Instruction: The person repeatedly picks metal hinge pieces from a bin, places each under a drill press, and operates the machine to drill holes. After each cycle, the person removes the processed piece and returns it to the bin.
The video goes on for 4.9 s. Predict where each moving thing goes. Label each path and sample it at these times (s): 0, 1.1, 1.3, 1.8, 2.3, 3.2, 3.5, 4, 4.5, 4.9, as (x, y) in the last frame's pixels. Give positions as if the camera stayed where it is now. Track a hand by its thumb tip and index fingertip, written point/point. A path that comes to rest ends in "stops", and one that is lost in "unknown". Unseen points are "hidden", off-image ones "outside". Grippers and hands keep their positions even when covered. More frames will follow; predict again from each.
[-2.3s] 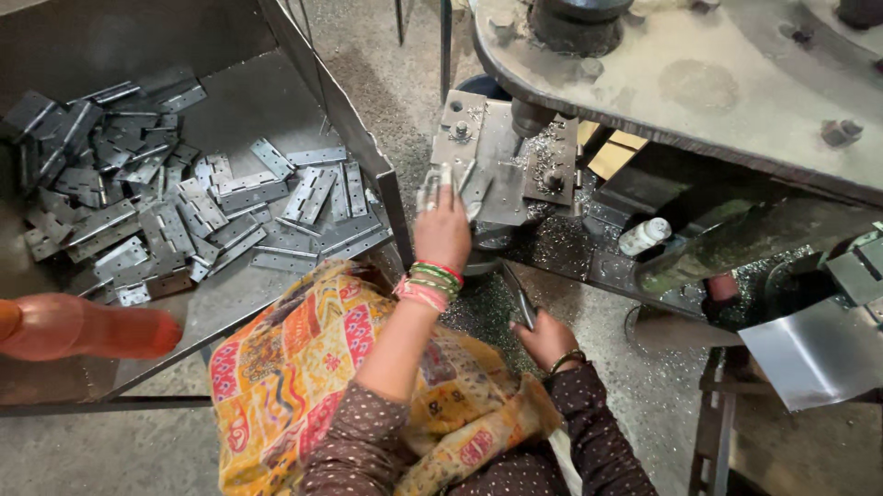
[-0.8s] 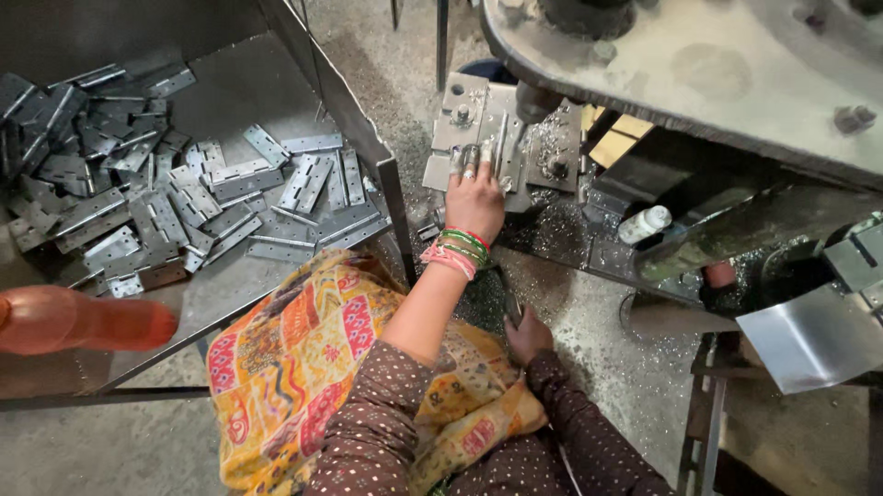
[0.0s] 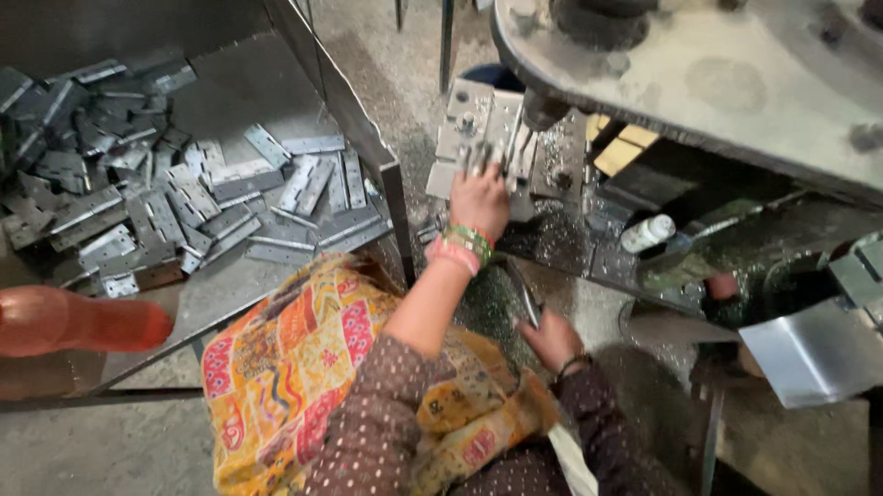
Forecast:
steel hinge with holes: (512, 142) (506, 120) (506, 120) (506, 120) (506, 120) (506, 120) (511, 108) (507, 93) hidden hidden
steel hinge with holes: (305, 187) (305, 187) (305, 187) (324, 183) (328, 190) (502, 182) (504, 175) (501, 161) (504, 153) (509, 139)
curved metal lever handle: (528, 303) (540, 306) (555, 297) (591, 320) (571, 312) (529, 295) (529, 300) (530, 297) (520, 307) (515, 310)
left hand: (500, 191)/(499, 187) (485, 186)/(489, 169) (373, 215)/(359, 190) (338, 205)/(325, 183) (306, 205)/(288, 197) (497, 215)/(494, 201) (498, 211)/(493, 199) (496, 206)/(493, 189) (497, 198)/(496, 192) (502, 176)/(501, 167)
right hand: (519, 327)/(535, 330) (530, 324)/(546, 334) (546, 327)/(574, 330) (579, 345)/(598, 354) (557, 332)/(581, 336) (513, 313)/(539, 317) (514, 318)/(535, 319) (515, 321)/(540, 319) (509, 325)/(525, 317) (507, 327)/(527, 314)

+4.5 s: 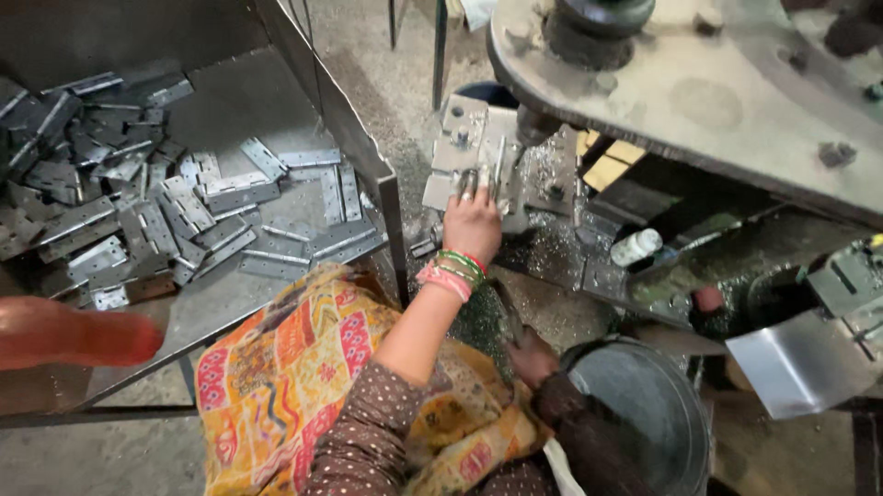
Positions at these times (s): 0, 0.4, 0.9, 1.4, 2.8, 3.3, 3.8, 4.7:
steel hinge with holes: (497, 168) (501, 155) (505, 137) (495, 188) (500, 184) (499, 171) (499, 161) (504, 137)
left hand: (490, 212)/(488, 206) (494, 191)/(493, 182) (495, 178)/(492, 178) (486, 241)/(485, 232) (496, 220)/(487, 209) (488, 208)/(486, 201) (490, 210)/(490, 207) (495, 179)/(494, 178)

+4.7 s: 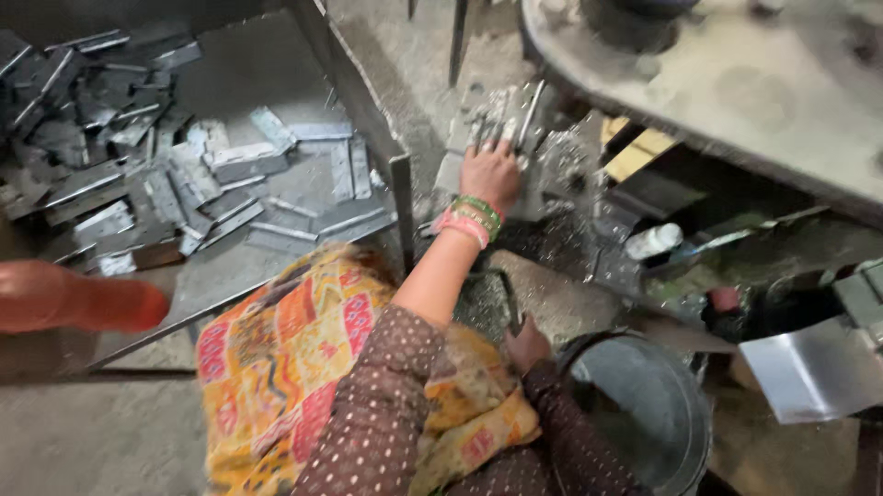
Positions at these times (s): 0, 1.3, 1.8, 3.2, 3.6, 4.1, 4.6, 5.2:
steel hinge with holes: (157, 201) (139, 192) (288, 182) (513, 174) (520, 154) (519, 150) (519, 151) (525, 137)
curved metal lever handle: (512, 307) (620, 313) (560, 303) (526, 298) (520, 302) (516, 305) stops
left hand: (513, 163)/(512, 161) (191, 192)/(161, 186) (289, 186)/(269, 172) (503, 214)/(500, 206) (506, 190)/(501, 175) (507, 186)/(504, 177) (504, 185)/(500, 179) (508, 177)/(507, 176)
right hand: (503, 324)/(523, 309) (597, 337)/(613, 341) (550, 324)/(571, 329) (515, 321)/(534, 316) (507, 318)/(521, 314) stops

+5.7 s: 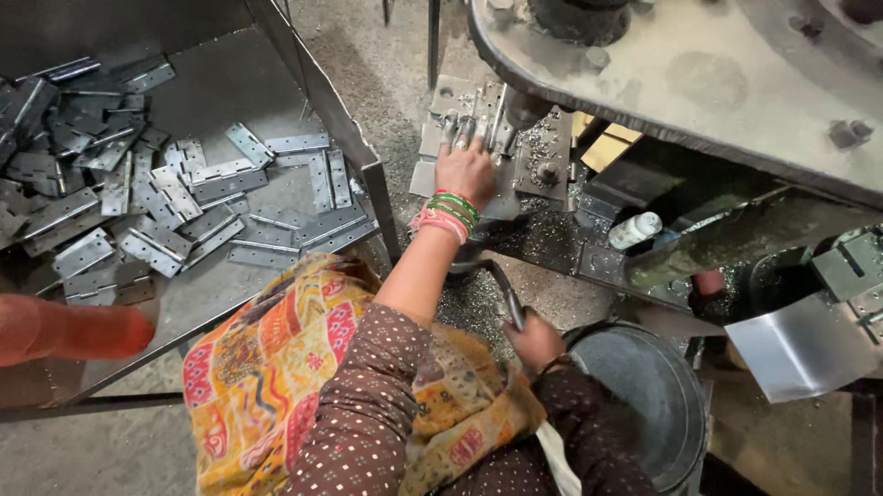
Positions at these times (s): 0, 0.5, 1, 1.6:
steel hinge with holes: (494, 118) (490, 135) (497, 211) (458, 162)
left hand: (483, 165)/(483, 167) (487, 188)/(490, 180) (479, 215)/(479, 204) (442, 170)/(425, 135)

